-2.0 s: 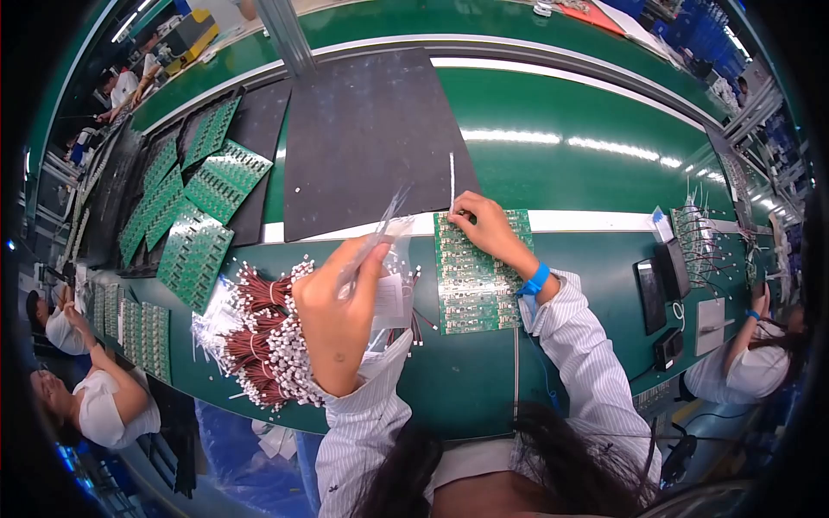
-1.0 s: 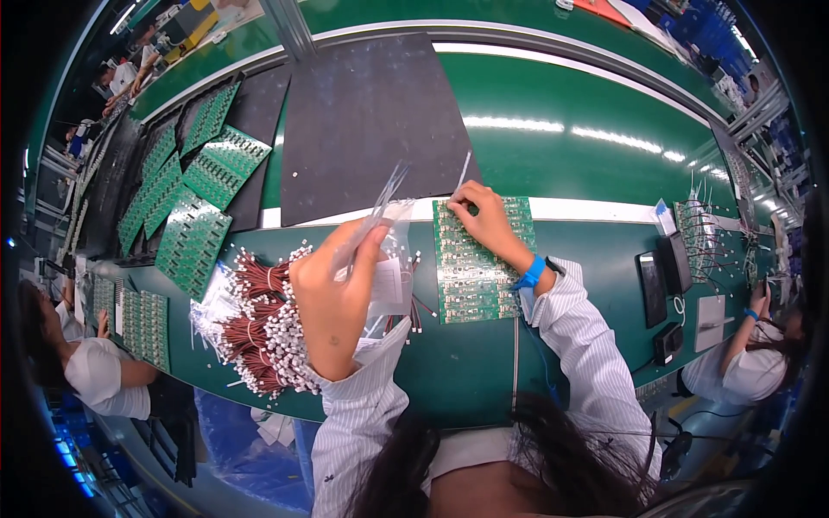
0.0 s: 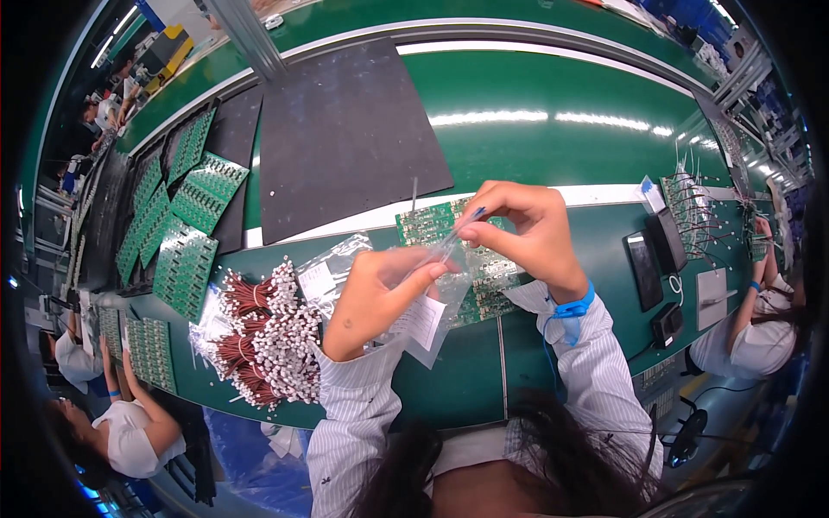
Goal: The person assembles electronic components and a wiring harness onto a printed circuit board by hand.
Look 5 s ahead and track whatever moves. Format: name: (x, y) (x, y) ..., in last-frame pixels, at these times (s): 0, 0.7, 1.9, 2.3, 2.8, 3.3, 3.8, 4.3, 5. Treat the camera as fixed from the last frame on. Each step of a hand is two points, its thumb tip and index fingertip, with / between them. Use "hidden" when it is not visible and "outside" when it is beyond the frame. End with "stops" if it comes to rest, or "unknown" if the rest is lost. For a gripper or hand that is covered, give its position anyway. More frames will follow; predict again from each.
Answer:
clear labelled plastic bag of flat cables: (427, 295) (390, 284) (347, 271) (346, 271) (346, 269) (354, 268) (319, 278) (304, 280) (278, 286)
black smartphone: (644, 271) (644, 271) (644, 271) (644, 271) (644, 271) (644, 271) (644, 271) (644, 271) (636, 252)
white flat ribbon cable: (460, 227) (447, 217) hidden (423, 247) (416, 216) (408, 185) (404, 186) stops
left hand: (441, 269)/(450, 268) (399, 250)/(407, 246) (336, 233)/(347, 230) (335, 233)/(345, 230) (335, 232)/(346, 230) (339, 228)/(351, 228) (289, 231)/(307, 235) (295, 234)/(307, 231) (251, 242)/(264, 229)
right hand: (464, 235)/(466, 223) (492, 194)/(492, 189) (424, 234)/(421, 230) (424, 236)/(422, 230) (420, 235)/(420, 231) (430, 229)/(431, 225) (496, 246)/(495, 240) unknown

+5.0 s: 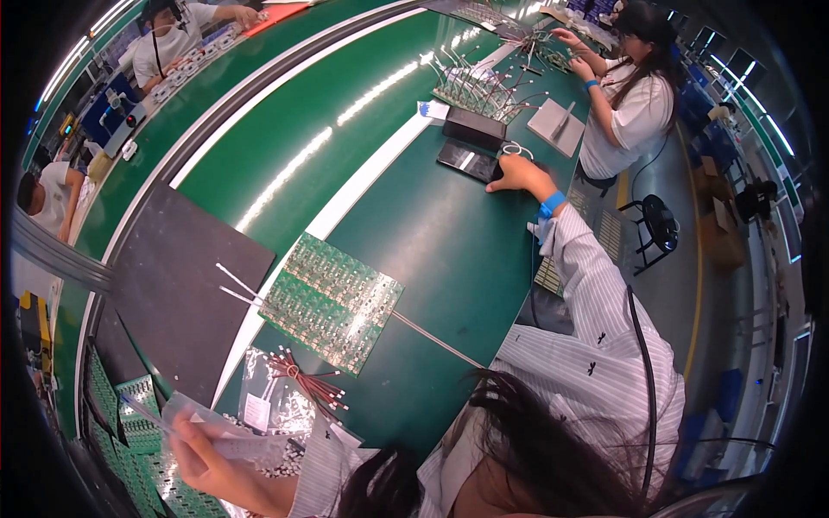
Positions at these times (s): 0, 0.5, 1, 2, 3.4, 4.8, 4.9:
clear labelled plastic bag of flat cables: (223, 438) (226, 435) (240, 425) (239, 431) (323, 364) (280, 373) (263, 373)
black smartphone: (469, 162) (470, 171) (464, 175) (455, 178) (455, 171) stops
left hand: (177, 422)/(180, 406) (179, 424)/(187, 407) (192, 409)/(205, 396) (199, 420)/(205, 398) (300, 342)/(308, 331) (245, 337)/(259, 328) (229, 345)/(242, 336)
right hand: (491, 197)/(504, 172) (482, 180)/(474, 175) (483, 192)/(468, 177) (471, 217)/(483, 179) (291, 309)/(277, 289) (304, 239)/(302, 233) (297, 220)/(297, 216)

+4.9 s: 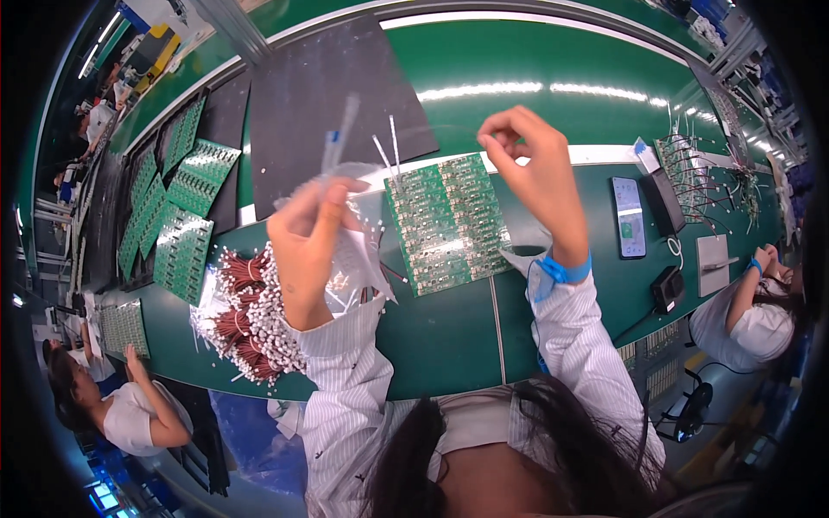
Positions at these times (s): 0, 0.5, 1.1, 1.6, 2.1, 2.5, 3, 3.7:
clear labelled plastic bag of flat cables: (354, 236) (308, 238) (317, 237) (326, 237) (339, 236) (359, 235) (371, 237) (373, 241)
white flat ribbon cable: hidden (419, 174) (416, 177) (411, 180) (395, 184) hidden hidden (353, 187)
left hand: (347, 190)/(362, 191) (290, 193)/(315, 191) (301, 189)/(324, 188) (312, 188)/(335, 188) (327, 190)/(350, 193) (351, 188)/(369, 189) (361, 185)/(378, 190) (375, 199)/(390, 204)
right hand: (487, 140)/(490, 137) (413, 204)/(414, 202) (413, 204)/(417, 202) (413, 206)/(416, 202) (411, 211)/(412, 207) (411, 211)/(408, 207) (409, 210)/(409, 208) (424, 189)/(421, 187)

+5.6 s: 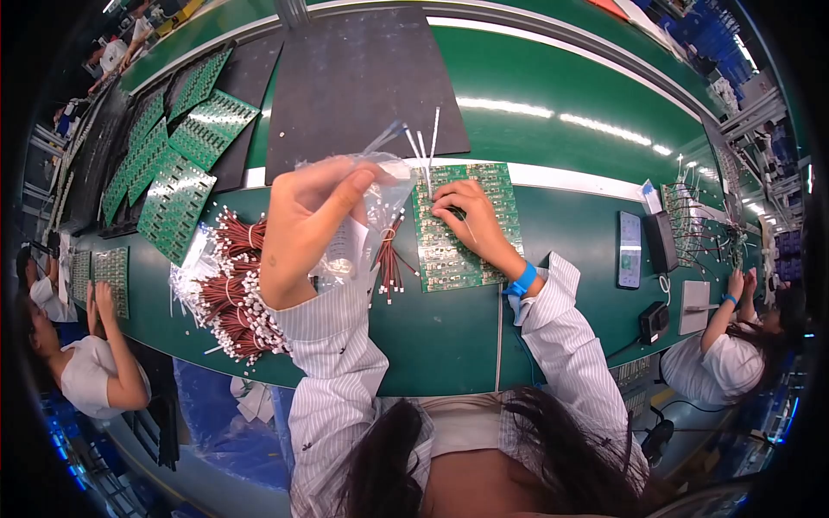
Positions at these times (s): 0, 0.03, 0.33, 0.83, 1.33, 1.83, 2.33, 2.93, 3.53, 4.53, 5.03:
clear labelled plastic bag of flat cables: (363, 218) (363, 217) (362, 217) (374, 221) (409, 222) (433, 244) (432, 243) (347, 210) (337, 211) (357, 214) (367, 214)
white flat ribbon cable: (464, 225) (464, 225) (447, 232) (448, 254) (451, 228) (507, 179) (513, 179) (504, 165) (454, 188) (440, 185) (430, 201)
white flat ribbon cable: hidden hidden hidden hidden hidden hidden hidden (368, 91) (363, 88) (387, 94) (400, 96)
left hand: (370, 176)/(385, 183) (371, 176)/(385, 183) (369, 175)/(383, 180) (380, 182)/(394, 185) (427, 187)/(432, 193) (460, 212)/(466, 213) (455, 208)/(463, 211) (359, 154)/(375, 159) (348, 154)/(370, 161) (370, 156)/(385, 162) (381, 161)/(396, 168)
right hand: (440, 212)/(440, 209) (439, 212)/(439, 209) (440, 219)/(438, 212) (441, 223)/(435, 215) (450, 213)/(441, 208) (509, 190)/(506, 184) (520, 184)/(510, 172) (531, 194)/(515, 181) (449, 224)/(454, 223) (443, 231)/(446, 229) (441, 229)/(440, 223)

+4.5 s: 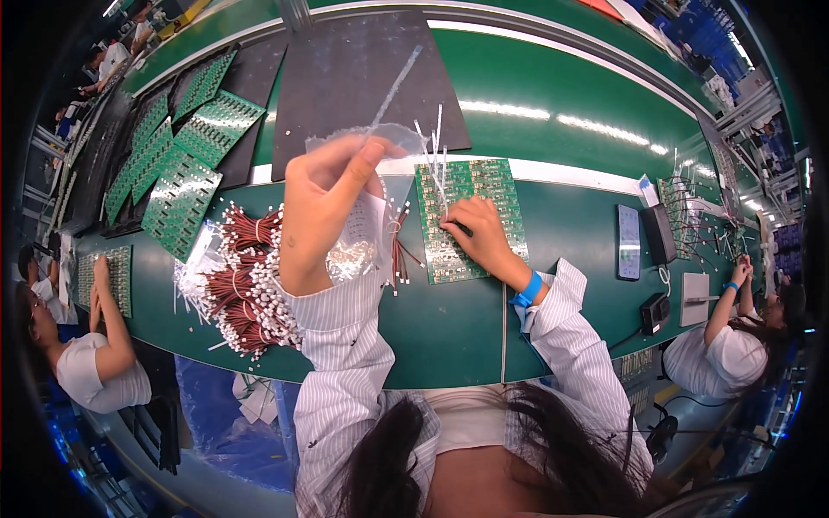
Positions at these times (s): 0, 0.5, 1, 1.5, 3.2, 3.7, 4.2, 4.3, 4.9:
clear labelled plastic bag of flat cables: (367, 201) (376, 201) (402, 206) (435, 239) hidden hidden hidden hidden hidden
white flat ribbon cable: (443, 181) (433, 197) (432, 196) (446, 183) stops
white flat ribbon cable: (395, 88) (407, 91) (436, 102) (506, 184) (486, 194) (463, 193) (438, 199) (436, 196) (446, 203)
left hand: (380, 144)/(393, 153) (390, 150)/(404, 158) (415, 156)/(424, 167) (454, 211)/(464, 210) (245, 387)/(240, 381) (234, 375)/(225, 360) (320, 297)/(318, 280) (329, 288)/(326, 268) (361, 277)/(354, 254)
right hand: (446, 226)/(449, 224) (444, 224)/(443, 218) (448, 223)/(446, 217) (529, 191)/(524, 174) (467, 225)/(469, 224) (448, 230)/(450, 227) (434, 233)/(438, 230) (432, 234)/(437, 230) (440, 238)/(444, 233)

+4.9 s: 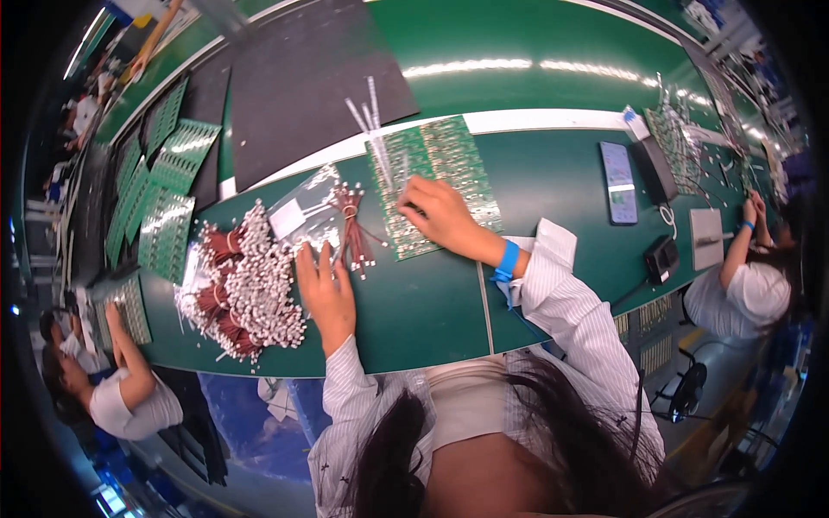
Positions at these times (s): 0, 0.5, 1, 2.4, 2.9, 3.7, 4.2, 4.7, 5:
clear plastic bag with white label: (319, 246) (319, 246) (316, 264) (384, 303) (392, 304) (401, 295) (398, 294) (393, 310) (391, 304)
white flat ribbon cable: (403, 175) (412, 196) (420, 219) hidden hidden hidden hidden hidden hidden
left hand: (337, 266)/(325, 245) (349, 270)/(335, 251) (347, 283)/(315, 265) (386, 277)/(374, 289) (390, 279)/(378, 292) (388, 276)/(385, 282) (389, 280)/(390, 283) (380, 282)/(386, 280) (386, 277)/(386, 272)
right hand: (404, 212)/(406, 207) (410, 209)/(409, 207) (413, 210)/(408, 204) (435, 254)/(422, 244) (450, 250)/(440, 251) (449, 250)/(439, 252) (453, 259)/(441, 262) (450, 266)/(438, 269) (442, 288)/(421, 287)

